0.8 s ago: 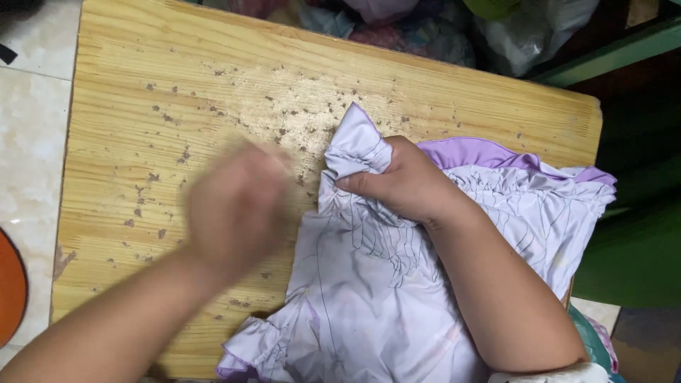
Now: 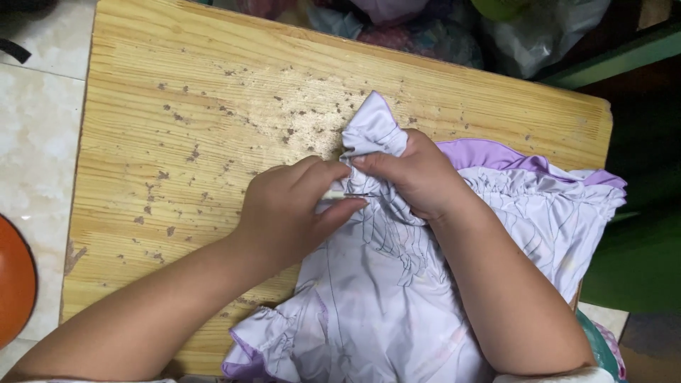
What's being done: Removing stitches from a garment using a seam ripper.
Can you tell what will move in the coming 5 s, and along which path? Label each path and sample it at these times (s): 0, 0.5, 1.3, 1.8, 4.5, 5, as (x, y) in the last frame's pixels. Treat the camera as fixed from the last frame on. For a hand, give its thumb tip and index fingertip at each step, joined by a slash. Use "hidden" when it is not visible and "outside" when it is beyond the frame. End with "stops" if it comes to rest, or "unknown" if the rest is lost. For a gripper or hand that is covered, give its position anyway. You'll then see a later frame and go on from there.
white-handled seam ripper: (334, 196) (246, 144) (318, 189) (214, 123) hidden (300, 155)
left hand: (365, 200)/(346, 175) (269, 138)/(280, 143) (345, 194)/(341, 165) (242, 106)/(246, 121) outside (311, 155)/(336, 152)
right hand: (356, 162)/(354, 152) (359, 165)/(356, 146) (353, 161)/(349, 151) (356, 159)/(356, 151) (358, 153)/(367, 155) (361, 151)/(355, 146)

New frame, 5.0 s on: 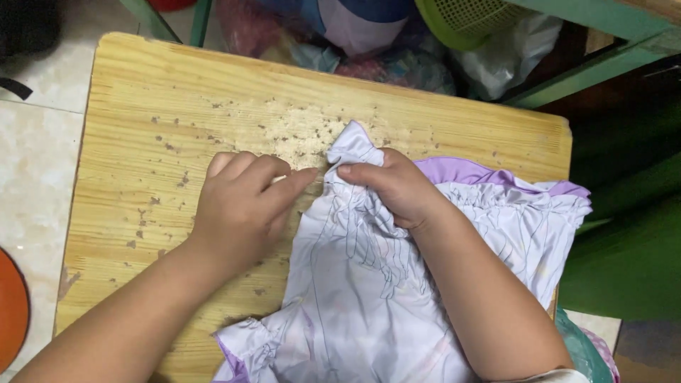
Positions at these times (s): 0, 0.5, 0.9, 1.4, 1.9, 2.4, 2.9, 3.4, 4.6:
white-handled seam ripper: (281, 179) (288, 193) (291, 191) (290, 206) (299, 222) (293, 213) (297, 215) (302, 228) (303, 225)
left hand: (291, 179)/(314, 175) (293, 196)/(315, 190) (286, 193)/(317, 187) (304, 215)/(329, 219) (325, 227)/(312, 242) (332, 224)/(313, 222) (325, 220)/(317, 228) (332, 215)/(330, 192) (322, 221)/(315, 222)
right hand: (340, 173)/(335, 168) (344, 169)/(351, 173) (344, 171)/(349, 175) (343, 168)/(361, 176) (348, 171)/(346, 159) (340, 179)/(341, 162) (348, 167)/(350, 157) (340, 196)/(336, 171) (338, 193)/(337, 165)

